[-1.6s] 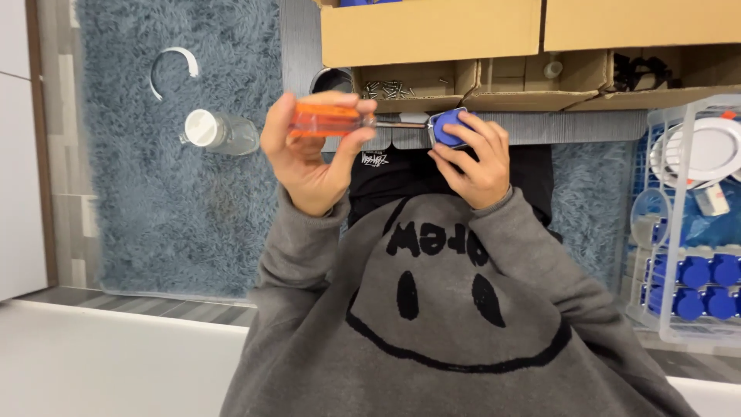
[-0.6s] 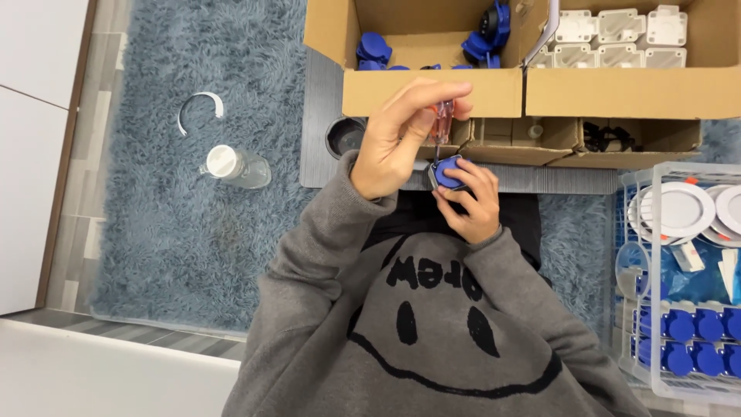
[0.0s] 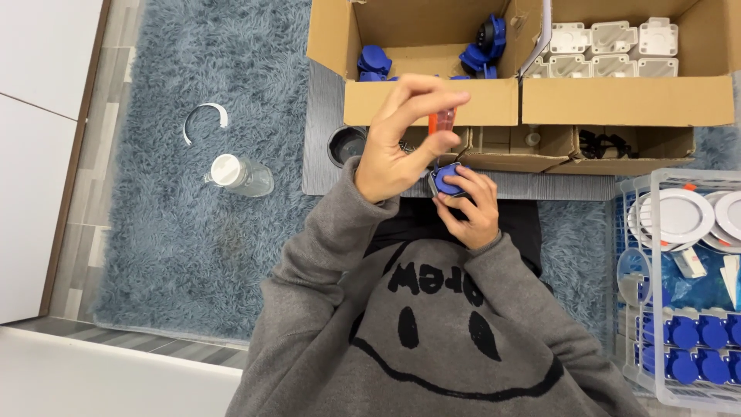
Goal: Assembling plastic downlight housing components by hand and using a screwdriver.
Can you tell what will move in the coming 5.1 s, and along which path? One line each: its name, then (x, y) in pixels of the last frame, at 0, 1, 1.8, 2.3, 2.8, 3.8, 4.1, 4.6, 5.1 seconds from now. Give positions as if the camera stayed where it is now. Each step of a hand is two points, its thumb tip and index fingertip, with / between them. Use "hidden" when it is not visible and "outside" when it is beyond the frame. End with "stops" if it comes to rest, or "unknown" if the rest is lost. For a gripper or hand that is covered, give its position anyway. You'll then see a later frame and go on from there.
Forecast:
left hand: (458, 138)/(462, 102) (449, 128)/(466, 90) (450, 129)/(460, 89) (438, 125)/(454, 80) (420, 118)/(448, 85) (427, 125)/(451, 88) (422, 118)/(445, 81) (425, 119)/(452, 88) (425, 118)/(448, 82)

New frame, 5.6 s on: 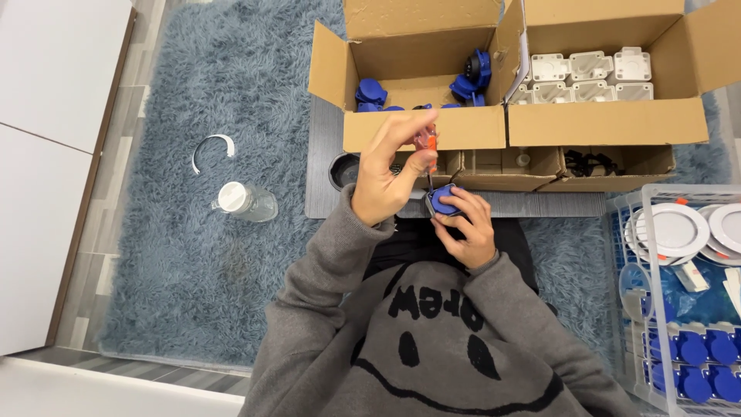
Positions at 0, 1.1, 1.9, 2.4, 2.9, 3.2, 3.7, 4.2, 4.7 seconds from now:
orange-handled screwdriver: (427, 153) (427, 151) (429, 152) (428, 156) (429, 158) (432, 163) (431, 164) (430, 169) (432, 171)
left hand: (436, 152)/(435, 111) (444, 153)/(437, 109) (418, 137)/(433, 104) (424, 145)/(433, 110) (439, 157)/(437, 115) (450, 169)/(443, 120) (428, 157)/(436, 121) (420, 154)/(441, 125) (428, 167)/(441, 133)

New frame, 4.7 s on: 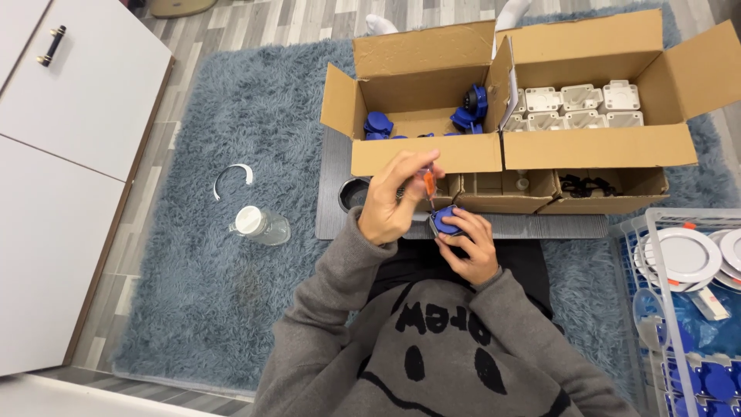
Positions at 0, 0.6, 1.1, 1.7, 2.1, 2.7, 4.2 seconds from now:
orange-handled screwdriver: (430, 186) (431, 188) (434, 199) (476, 320) (478, 324) (477, 315) (477, 315)
white socket housing with blue cap: (447, 222) (447, 223) (445, 221) (445, 221) (452, 230) (437, 256) (430, 254)
left hand: (427, 184)/(438, 153) (435, 190)/(429, 152) (435, 206)/(437, 176) (463, 326)/(487, 320) (465, 322)/(477, 309) (428, 257)/(438, 236) (431, 279)/(430, 233)
right hand: (437, 237)/(440, 236) (437, 238)/(440, 237) (436, 237)/(437, 234) (436, 237)/(457, 213) (445, 242)/(461, 215) (431, 273)/(443, 240) (449, 257)/(442, 233)

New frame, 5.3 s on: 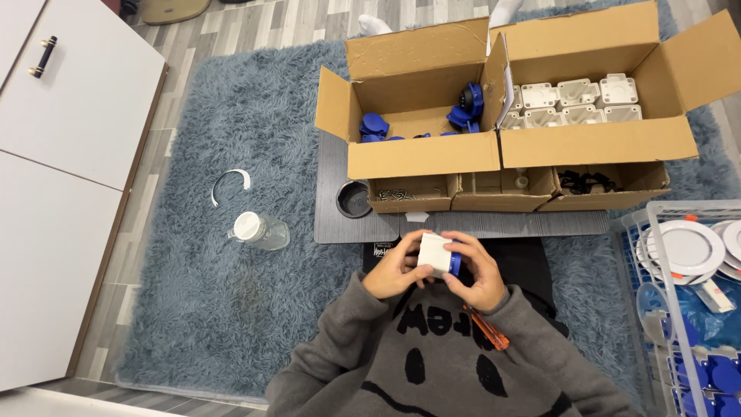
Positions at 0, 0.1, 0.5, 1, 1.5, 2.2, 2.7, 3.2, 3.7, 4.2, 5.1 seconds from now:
left hand: (430, 268)/(429, 232) (427, 264)/(428, 230) (438, 278)/(432, 232) (438, 279)/(433, 233) (425, 257)/(432, 236) (431, 266)/(430, 229) (441, 285)/(440, 240) (441, 288)/(439, 236) (434, 272)/(435, 239) (440, 285)/(439, 245) (445, 289)/(443, 240)
right hand: (439, 274)/(443, 245) (437, 277)/(440, 249) (443, 271)/(445, 238) (453, 261)/(450, 230) (439, 277)/(440, 248) (442, 276)/(445, 241) (450, 269)/(448, 231) (441, 281)/(446, 241) (444, 278)/(441, 259) (448, 272)/(450, 235) (461, 263)/(454, 237)

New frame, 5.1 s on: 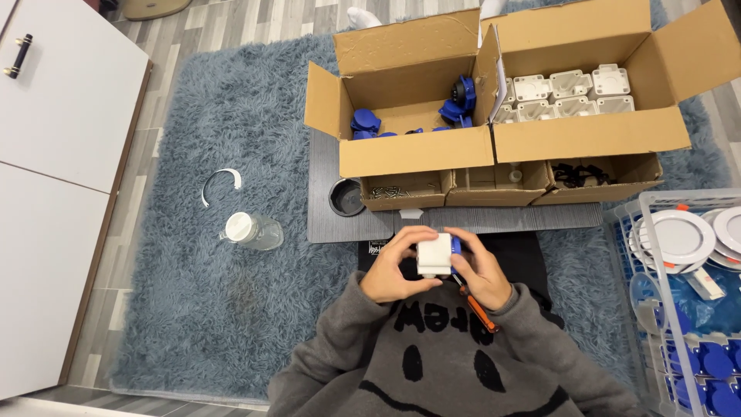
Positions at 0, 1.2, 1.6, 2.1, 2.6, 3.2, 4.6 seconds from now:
white socket housing with blue cap: (438, 255) (448, 260) (447, 262) (559, 249) outside hidden hidden
blue socket cover with black core: (366, 120) (366, 120) (366, 120) (366, 120) (366, 120) (366, 120) (388, 96)
left hand: (440, 283)/(438, 234) (437, 267)/(433, 227) (438, 273)/(444, 237) (434, 261)/(441, 232) (448, 256)/(459, 232) (449, 233)/(463, 210) (390, 113)/(386, 75)
right hand: (456, 256)/(448, 230) (448, 276)/(451, 245) (446, 280)/(448, 259) (551, 268)/(571, 241) outside (700, 304)/(704, 301) (553, 172)/(568, 184)

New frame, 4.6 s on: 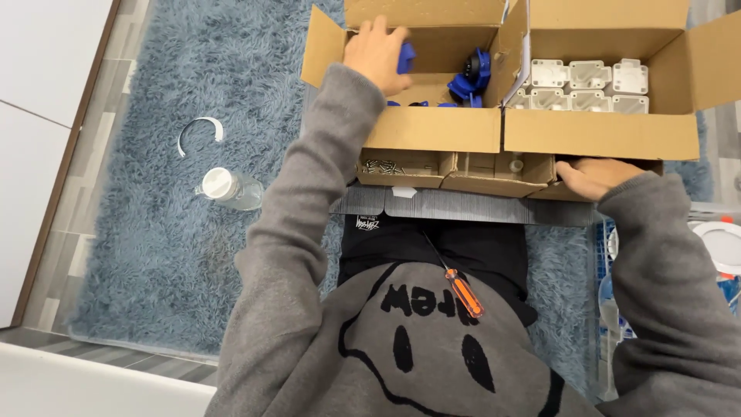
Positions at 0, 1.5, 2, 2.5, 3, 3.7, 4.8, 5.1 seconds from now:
blue socket cover with black core: (401, 58) (424, 212) (432, 207) (442, 197) (442, 197) (445, 195) stops
black rubber gasket: hidden (592, 176) (557, 195) (463, 225) (462, 234) (466, 223) (452, 190) (452, 189)
left hand: (401, 77)/(402, 32) (436, 222)/(424, 208) (436, 223)/(433, 204) (458, 234)/(459, 212) (452, 231)/(458, 231) (440, 206)/(436, 184) (439, 192)/(445, 190) (435, 192)/(444, 191)
right hand: (562, 164)/(573, 179) (621, 187)/(618, 180) (566, 206)/(573, 196) (485, 231)/(482, 227) (471, 236)/(468, 233) (478, 223)/(477, 220) (463, 196)/(462, 194) (462, 194)/(461, 192)

